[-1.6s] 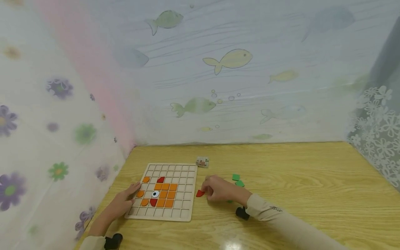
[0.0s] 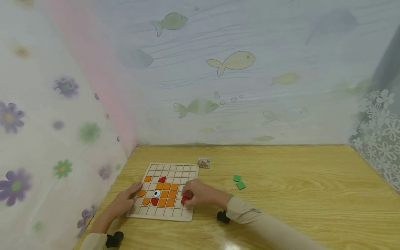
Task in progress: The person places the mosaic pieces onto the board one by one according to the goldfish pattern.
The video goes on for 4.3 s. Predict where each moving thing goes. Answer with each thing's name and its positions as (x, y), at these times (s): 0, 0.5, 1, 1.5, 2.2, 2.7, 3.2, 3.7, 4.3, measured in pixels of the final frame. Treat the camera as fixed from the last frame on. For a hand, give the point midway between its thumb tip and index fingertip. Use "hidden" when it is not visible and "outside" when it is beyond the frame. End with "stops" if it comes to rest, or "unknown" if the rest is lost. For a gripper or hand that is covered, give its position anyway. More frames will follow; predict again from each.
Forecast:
red quarter-circle mosaic piece: (184, 199) (178, 203) stops
green square mosaic piece: (232, 199) (232, 199) (232, 199) hidden hidden (232, 199) (229, 199) (217, 189) (200, 178)
right hand: (182, 200) (175, 202) (176, 203) (188, 198) (220, 196) (228, 201) (225, 199) (213, 190) (196, 178)

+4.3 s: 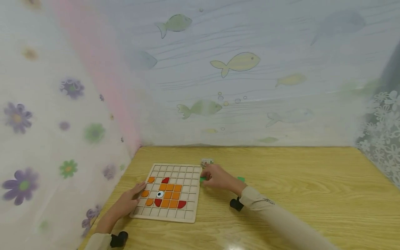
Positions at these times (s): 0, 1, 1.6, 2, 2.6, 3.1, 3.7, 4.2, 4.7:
green square mosaic piece: (203, 180) (188, 175) stops
green square mosaic piece: (241, 179) (241, 179) (241, 179) (241, 179) (241, 179) (241, 179) (239, 181) (231, 181) (213, 182)
right hand: (200, 180) (186, 175) (191, 175) (204, 173) (226, 177) (237, 179) (237, 181) (229, 181) (211, 182)

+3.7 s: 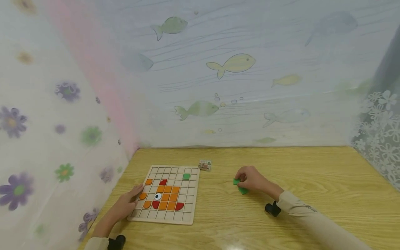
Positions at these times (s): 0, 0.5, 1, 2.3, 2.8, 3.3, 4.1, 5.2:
green square mosaic piece: (236, 182) (229, 182) (211, 183) (184, 182) stops
right hand: (235, 182) (227, 182) (208, 183) (182, 183) (186, 182) (201, 182) (232, 186) (239, 190)

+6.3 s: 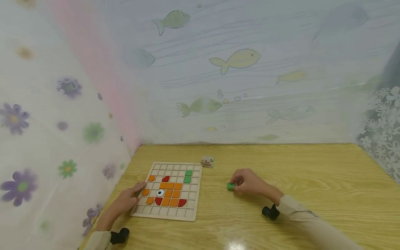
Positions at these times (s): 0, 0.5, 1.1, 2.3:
green square mosaic piece: (231, 186) (216, 182) (202, 180) (195, 180)
right hand: (230, 186) (215, 182) (200, 180) (196, 182)

